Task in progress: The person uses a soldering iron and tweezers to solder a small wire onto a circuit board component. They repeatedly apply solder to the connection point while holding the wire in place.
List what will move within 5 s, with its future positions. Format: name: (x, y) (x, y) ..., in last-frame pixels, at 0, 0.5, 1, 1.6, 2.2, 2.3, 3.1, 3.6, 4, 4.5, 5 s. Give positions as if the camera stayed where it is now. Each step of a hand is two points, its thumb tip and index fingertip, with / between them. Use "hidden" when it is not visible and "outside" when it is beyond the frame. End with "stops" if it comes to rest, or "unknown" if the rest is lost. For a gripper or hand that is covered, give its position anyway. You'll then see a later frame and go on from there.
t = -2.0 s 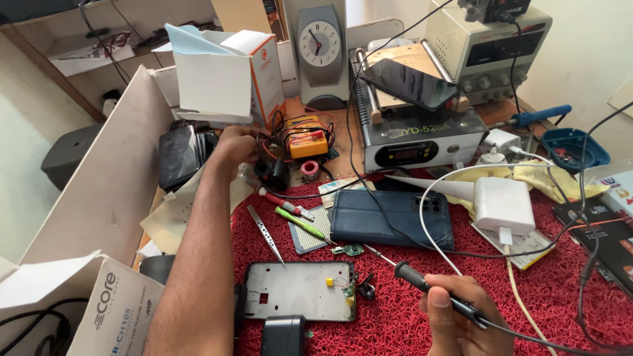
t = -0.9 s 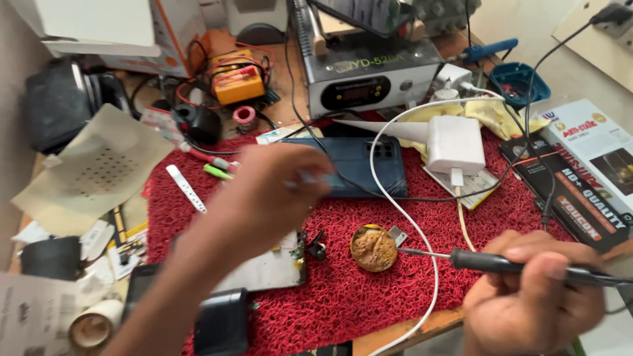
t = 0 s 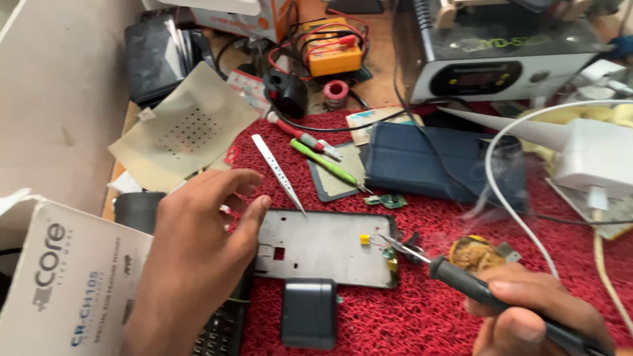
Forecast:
black-handled soldering iron: (477, 289) (493, 284) (496, 274) (490, 325) (487, 307) (488, 306) (479, 301) (477, 305) (473, 306) (469, 308) (454, 313)
metal tweezers: (278, 173) (290, 156) (307, 159) (317, 223) (316, 224) (316, 225) (309, 221) (327, 206) (331, 199) (334, 191) (335, 193)
small yellow component with thin wires: (366, 239) (366, 239) (366, 239) (362, 223) (359, 221) (359, 221) (357, 221) (362, 221) (363, 220) (362, 218) hidden
left hand: (265, 203)/(257, 187) (292, 172)/(283, 178) (304, 178)/(298, 138) (336, 242)/(343, 233) (341, 241)/(348, 223) (341, 241)/(347, 223) (339, 237)/(347, 219) (352, 222)/(356, 195) (352, 220)/(357, 183) (353, 219)/(358, 168) (354, 218)/(354, 175)
right hand: (530, 325)/(513, 293) (552, 321)/(529, 288) (567, 312)/(528, 289) (542, 329)/(518, 346) (535, 307)/(524, 343) (535, 306)/(524, 343) (526, 299)/(522, 339) (527, 311)/(527, 345) (529, 327)/(527, 346) (521, 341)/(520, 342) (481, 343)/(493, 334)

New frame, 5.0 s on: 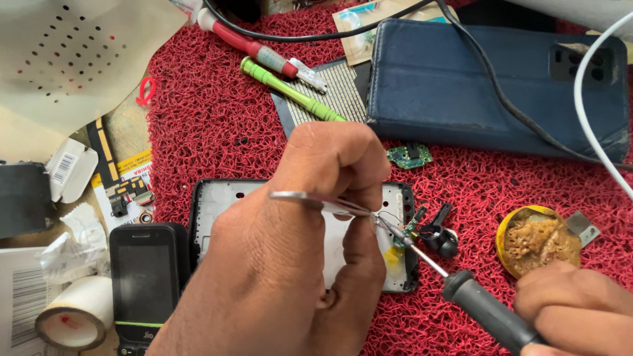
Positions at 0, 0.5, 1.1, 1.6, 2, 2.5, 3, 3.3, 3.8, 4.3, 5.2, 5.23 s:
black-handled soldering iron: (483, 306) (503, 229) (517, 239) (518, 243) (498, 273) (516, 286) (508, 281) (510, 280) stops
metal tweezers: (324, 204) (329, 205) (330, 208) (329, 207) (329, 202) (327, 212) (326, 209) (325, 211) (326, 213) stops
left hand: (362, 223)/(367, 145) (362, 237)/(363, 187) (359, 241)/(361, 196) (353, 241)/(353, 197) (352, 240)/(345, 204) (347, 241)/(339, 213) (350, 241)/(341, 207) (352, 244)/(341, 208) (351, 243)/(341, 207) stops
right hand: (522, 351)/(537, 337) (581, 273)/(577, 274) outside/(592, 229) (586, 244)/(572, 238) (560, 341)/(557, 303) (551, 344)/(551, 314) (550, 333)/(546, 306) (550, 327)/(544, 302) (551, 320)/(543, 300) (551, 314)/(544, 300) (550, 306)/(544, 300) (549, 305)/(544, 300)

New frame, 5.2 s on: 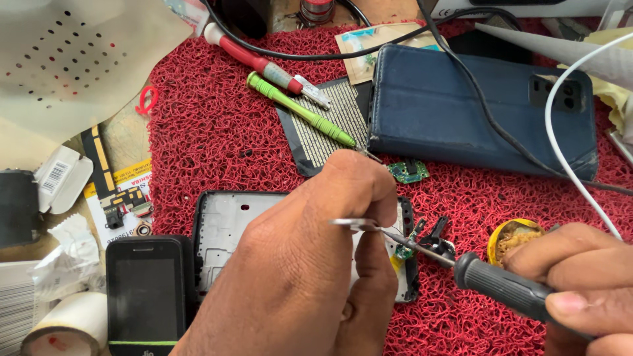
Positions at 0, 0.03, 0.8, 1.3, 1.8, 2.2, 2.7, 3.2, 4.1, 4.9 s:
black-handled soldering iron: (500, 286) (501, 286) (504, 288) (507, 287) (496, 288) (497, 283) (511, 309) (499, 299) (500, 298) (491, 303)
metal tweezers: (356, 224) (356, 224) (358, 231) (358, 232) (347, 240) (351, 237) (356, 243) (355, 243) (353, 246) (353, 240)
left hand: (377, 246)/(378, 211) (377, 245)/(379, 211) (379, 241)/(382, 213) (376, 241)/(381, 216) (372, 247)/(374, 222) stops
right hand: (534, 310)/(528, 305) (533, 309)/(528, 306) (534, 305)/(531, 309) (536, 304)/(535, 310) (542, 300)/(541, 311) (582, 312)/(558, 292) (568, 333)/(544, 307) (551, 326)/(527, 305) (536, 327)/(519, 310) (532, 334)/(518, 319)

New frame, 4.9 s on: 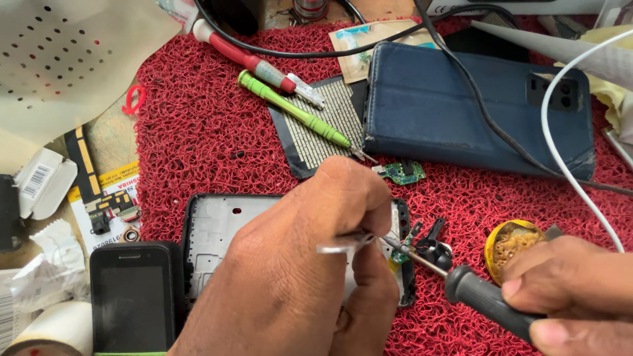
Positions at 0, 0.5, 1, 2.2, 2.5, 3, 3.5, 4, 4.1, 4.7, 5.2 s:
black-handled soldering iron: (487, 302) (476, 304) (450, 304) (548, 296) (526, 293) (518, 288) (519, 291) (513, 287) (512, 288) (517, 286) (506, 290)
metal tweezers: (346, 244) (343, 236) (367, 273) (364, 249) (362, 251) (358, 247) (357, 248) (353, 246) (353, 244) (349, 245) (348, 250)
left hand: (372, 250)/(370, 228) (379, 251)/(374, 226) (392, 270)/(391, 252) (382, 286)/(379, 250) (385, 283)/(384, 245) (384, 276)/(381, 243) (383, 275)/(381, 242) (381, 271)/(381, 241) (380, 268)/(380, 238) (378, 267)/(380, 237) (373, 268)/(379, 237)
right hand: (527, 332)/(513, 317) (525, 338)/(511, 321) (499, 311)/(484, 293) (553, 305)/(630, 271) (537, 301)/(616, 292) (526, 295)/(603, 287) (526, 293)/(605, 288) (529, 297)/(598, 282) (539, 308)/(577, 260) (618, 328)/(527, 274) (604, 322)/(519, 282)

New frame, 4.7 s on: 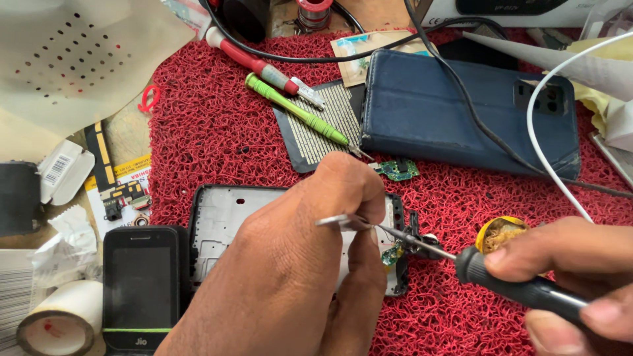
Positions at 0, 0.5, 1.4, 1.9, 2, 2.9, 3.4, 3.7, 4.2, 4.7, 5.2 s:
black-handled soldering iron: (505, 282) (494, 283) (494, 286) (492, 288) (490, 286) (500, 287) (498, 285) (499, 285) outside outside (510, 300)
metal tweezers: (344, 222) (343, 225) (346, 228) (346, 230) (347, 230) (345, 235) (347, 234) (345, 235) (303, 241) (343, 243) (348, 249)
left hand: (370, 244)/(371, 211) (366, 245)/(370, 211) (371, 239)/(369, 212) (370, 243)/(368, 216) (371, 247)/(370, 217) (366, 242)/(369, 216) (366, 244)/(369, 218) (363, 243)/(365, 223) (352, 236)/(366, 215) (373, 237)/(377, 215) (362, 251)/(369, 229)
right hand: (598, 319)/(515, 270) (584, 311)/(506, 276) (595, 320)/(497, 275) (594, 325)/(497, 276) (577, 324)/(496, 273) (596, 301)/(520, 274) (597, 303)/(511, 271) (609, 313)/(517, 270) outside outside/(574, 285) (610, 327)/(528, 284)

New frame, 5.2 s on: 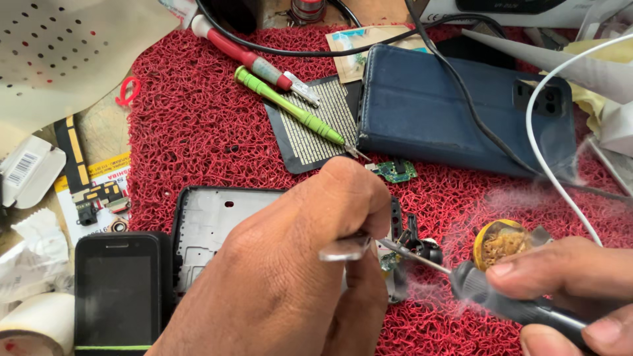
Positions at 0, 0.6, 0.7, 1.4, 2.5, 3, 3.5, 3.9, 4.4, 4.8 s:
black-handled soldering iron: (500, 299) (495, 297) (493, 297) (491, 297) (482, 307) (466, 315) (478, 314) (475, 309) stops
metal tweezers: (345, 250) (343, 255) (341, 257) (342, 257) (342, 257) (338, 258) (341, 261) stops
left hand: (359, 252)/(368, 230) (357, 276)/(368, 232) (362, 263)/(369, 232) (358, 273)/(366, 237) (363, 262)/(369, 239) (362, 271)/(370, 234) stops
right hand: (597, 325)/(516, 282) (581, 326)/(502, 277) (587, 330)/(506, 284) (551, 329)/(530, 259) (530, 350)/(517, 308) (485, 351)/(488, 312) (511, 334)/(506, 314) (510, 331)/(481, 299) (485, 296)/(512, 316) (481, 291)/(494, 313)

